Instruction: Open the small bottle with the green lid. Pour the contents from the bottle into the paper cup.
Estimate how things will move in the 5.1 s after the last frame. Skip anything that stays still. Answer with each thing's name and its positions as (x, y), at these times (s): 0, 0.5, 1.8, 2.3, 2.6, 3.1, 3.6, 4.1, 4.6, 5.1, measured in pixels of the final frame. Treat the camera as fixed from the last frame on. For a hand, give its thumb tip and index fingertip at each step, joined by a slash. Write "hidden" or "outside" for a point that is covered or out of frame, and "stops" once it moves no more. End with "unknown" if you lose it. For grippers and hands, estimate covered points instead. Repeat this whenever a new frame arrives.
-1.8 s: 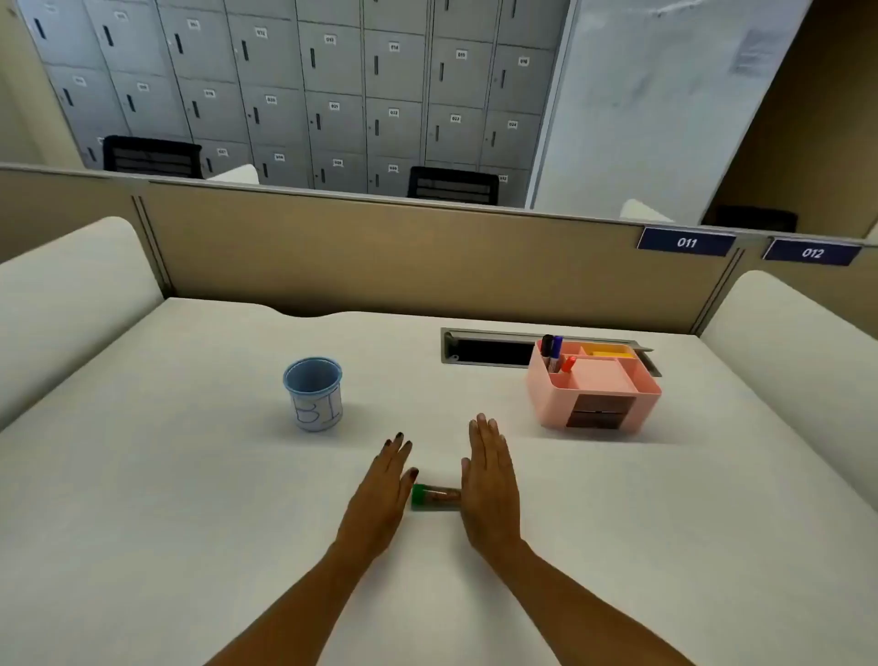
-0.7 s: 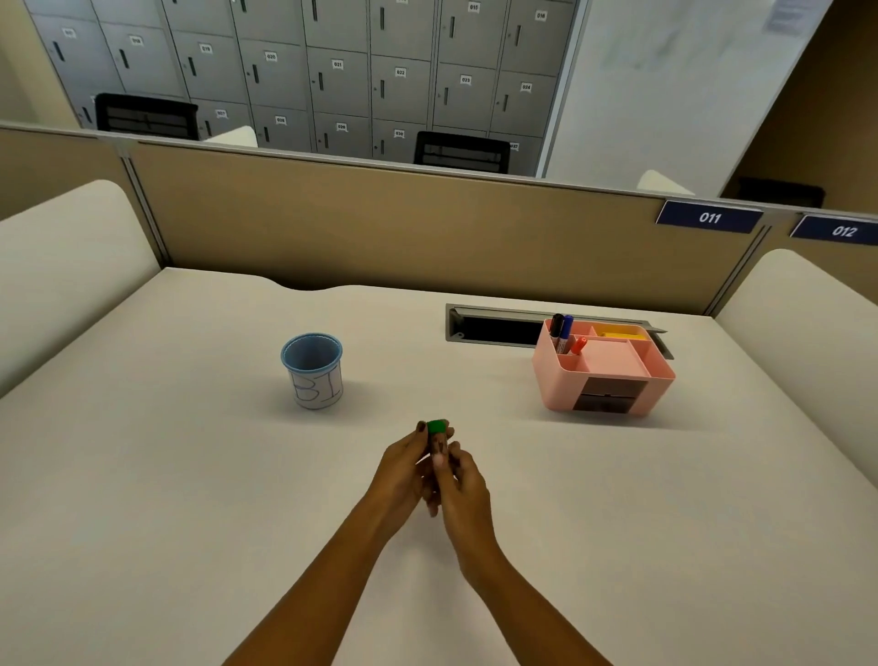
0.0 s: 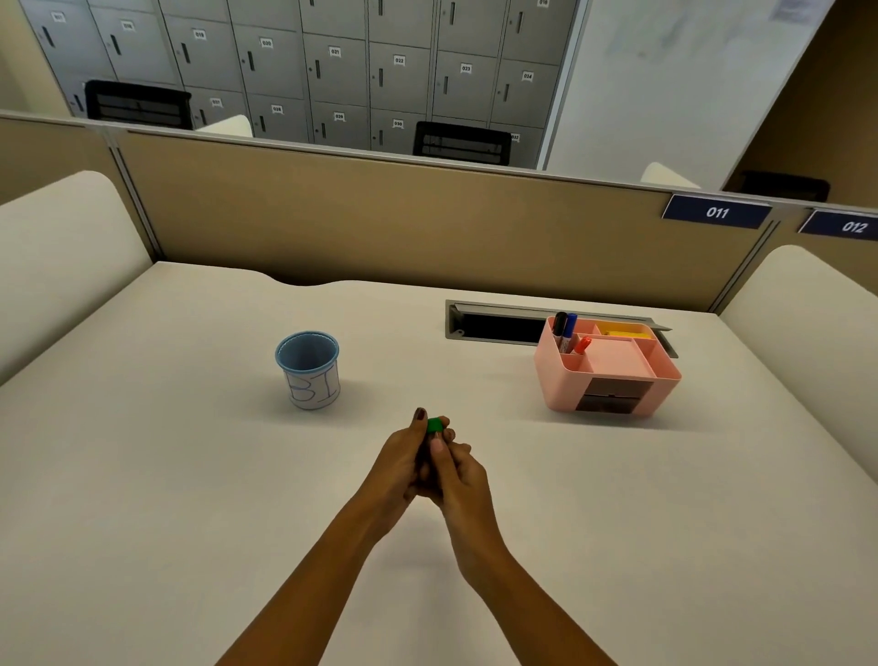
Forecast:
small clear bottle: (432, 452) (432, 450) (439, 448) (468, 453) (476, 456) (469, 442) (410, 394) (355, 350) (321, 327) (320, 329)
green bottle lid: (435, 426) (435, 421) (429, 416) (415, 458) (413, 501) stops
left hand: (421, 413)/(452, 426) (418, 407)/(452, 421) (412, 399)/(447, 402) (421, 464)/(418, 445) (414, 508)/(416, 488) (377, 486)/(377, 460) (314, 444)/(300, 423) (321, 401)/(266, 379) (333, 381)/(289, 359) (331, 389)/(292, 364)
right hand: (434, 442)/(417, 440) (435, 438)/(419, 434) (431, 452)/(430, 437) (462, 452)/(459, 440) (471, 451)/(467, 446) (467, 443)/(460, 438) (424, 403)/(415, 400) (369, 350)/(376, 350) (323, 331)/(337, 312) (314, 338)/(327, 309)

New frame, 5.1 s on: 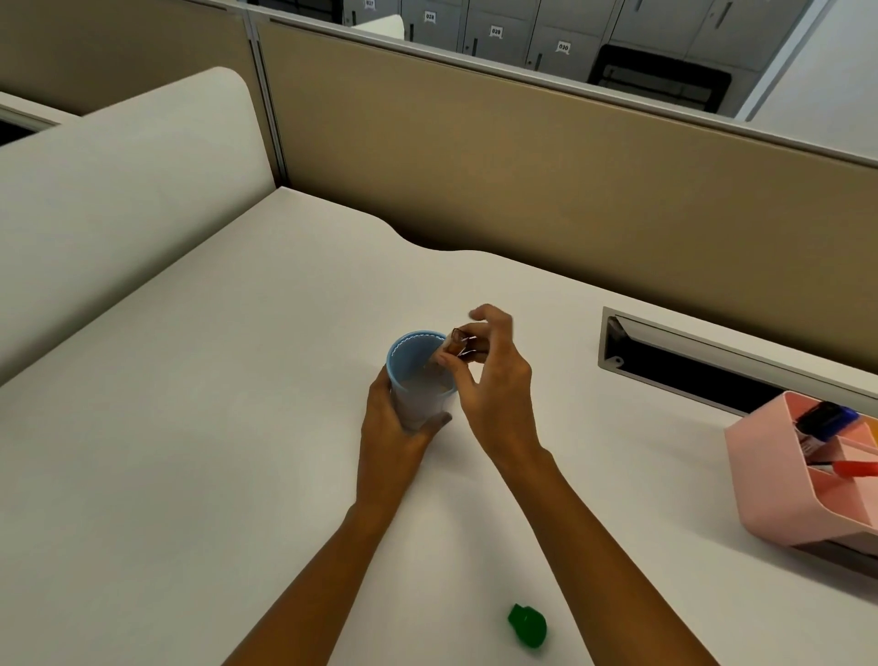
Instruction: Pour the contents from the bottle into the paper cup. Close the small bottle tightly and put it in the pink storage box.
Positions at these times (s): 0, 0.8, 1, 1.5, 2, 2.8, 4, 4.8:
small clear bottle: (454, 349) (442, 357) (444, 353) (441, 355) (445, 353) (585, 432) (625, 618) (615, 636)
green bottle lid: (528, 625) (528, 625) (528, 625) (528, 625) (528, 625) (528, 625) (541, 572) (568, 594)
left hand: (443, 412)/(402, 367) (443, 410)/(404, 367) (442, 412)/(407, 369) (443, 412)/(405, 368) (442, 411)/(405, 369) (458, 487)/(418, 424) (539, 582)/(549, 569) (563, 598)/(573, 590)
right hand: (441, 353)/(467, 319) (438, 350)/(455, 329) (439, 349)/(457, 329) (436, 355)/(460, 327) (435, 358)/(460, 331) (614, 442)/(624, 446) (643, 636)/(665, 628) (607, 659)/(640, 645)

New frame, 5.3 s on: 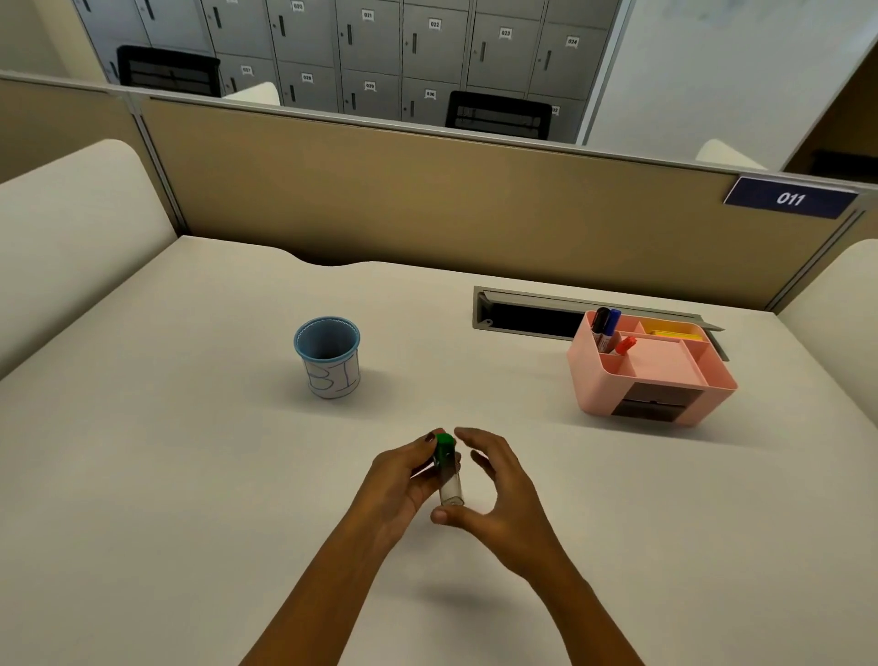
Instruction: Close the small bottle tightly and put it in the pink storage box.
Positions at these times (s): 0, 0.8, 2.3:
small clear bottle: (450, 479) (444, 472) (685, 357)
green bottle lid: (444, 446) (446, 435) (676, 341)
left hand: (431, 442)/(448, 436) (434, 435)/(452, 437) (506, 464)/(482, 425)
right hand: (427, 508)/(452, 434) (420, 508)/(452, 428) (689, 356)/(704, 355)

